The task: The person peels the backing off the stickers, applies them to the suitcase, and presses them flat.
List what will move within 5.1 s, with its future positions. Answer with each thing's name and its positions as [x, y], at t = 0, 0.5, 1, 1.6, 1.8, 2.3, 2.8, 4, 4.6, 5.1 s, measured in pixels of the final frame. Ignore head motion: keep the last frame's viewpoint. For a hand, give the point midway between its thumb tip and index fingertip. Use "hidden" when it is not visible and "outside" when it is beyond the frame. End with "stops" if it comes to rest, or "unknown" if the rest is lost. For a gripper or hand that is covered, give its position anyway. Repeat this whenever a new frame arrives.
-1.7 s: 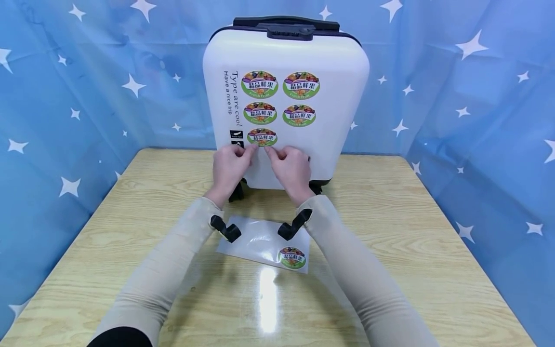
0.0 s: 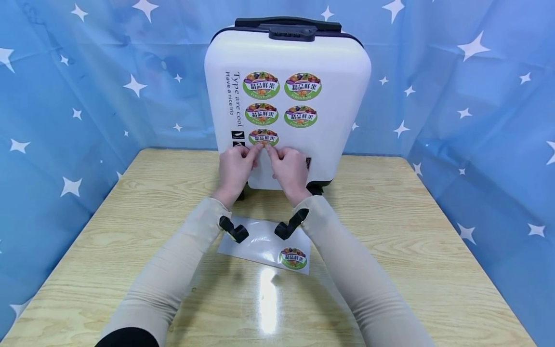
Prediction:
left hand: [266, 153] [266, 155] [266, 159] [268, 168] [268, 171] [273, 189] [277, 204] [281, 236] [294, 257] [296, 261]
right hand: [275, 155] [275, 158] [275, 161] [278, 167] [279, 171] [282, 188] [286, 201] [304, 229] [311, 240] [314, 242]

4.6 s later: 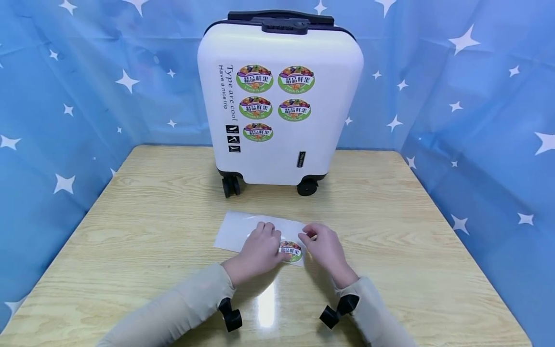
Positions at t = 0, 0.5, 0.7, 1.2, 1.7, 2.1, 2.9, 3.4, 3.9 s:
oval fruit sticker: [289, 252] [287, 251] [284, 246] [282, 232] [281, 231] [281, 228] stops
glossy white sticker backing sheet: [259, 238] [259, 238] [255, 234] [255, 227] [260, 217] [259, 217] [259, 216] [261, 216] [272, 216]
left hand: [289, 251] [292, 255] [290, 248] [289, 236] [292, 234] [291, 236] [290, 235] [285, 231] [277, 227]
right hand: [307, 234] [309, 236] [308, 236] [303, 236] [301, 237] [295, 235] [295, 237] [303, 238] [308, 240]

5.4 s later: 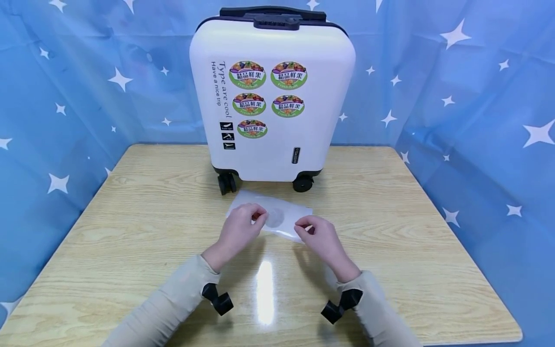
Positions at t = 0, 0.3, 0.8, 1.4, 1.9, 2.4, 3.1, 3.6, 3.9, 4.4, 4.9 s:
oval fruit sticker: [274, 217] [278, 217] [283, 215] [277, 209] [277, 214] [277, 221] [280, 208] [282, 195] [282, 188] [282, 172] [282, 160]
left hand: [273, 217] [278, 216] [287, 222] [286, 223] [276, 215] [273, 214] [277, 206] [278, 194] [278, 186] [278, 171] [278, 159]
right hand: [302, 228] [297, 220] [293, 213] [292, 216] [294, 219] [294, 222] [298, 210] [300, 196] [300, 187] [300, 172] [300, 160]

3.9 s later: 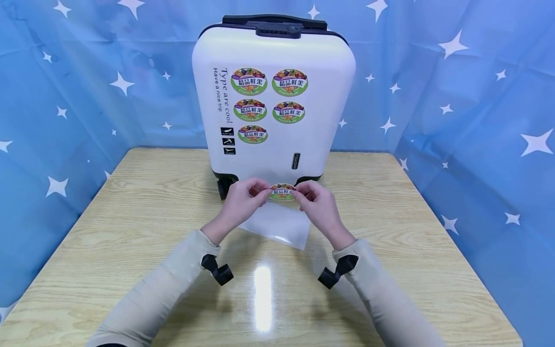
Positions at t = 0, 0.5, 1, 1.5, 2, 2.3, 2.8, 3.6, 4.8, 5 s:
oval fruit sticker: [282, 193] [282, 177] [282, 165] [286, 156] [288, 147] [288, 143] [288, 139] stops
left hand: [278, 191] [278, 176] [278, 164] [282, 155] [284, 146] [286, 142] [286, 137] [287, 135] [281, 140] [282, 142]
right hand: [300, 192] [300, 177] [300, 165] [303, 156] [305, 147] [306, 144] [304, 140] [301, 134] [305, 145] [303, 146]

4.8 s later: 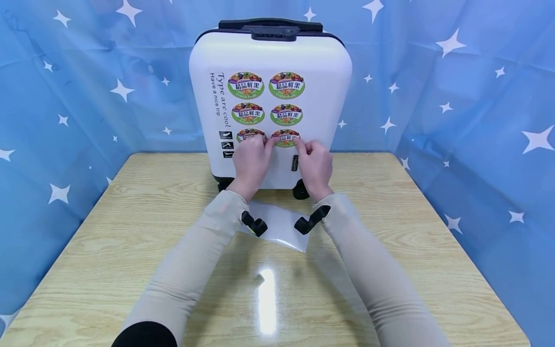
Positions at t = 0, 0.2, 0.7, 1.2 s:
left hand: [280, 142] [280, 145] [281, 149] [281, 154]

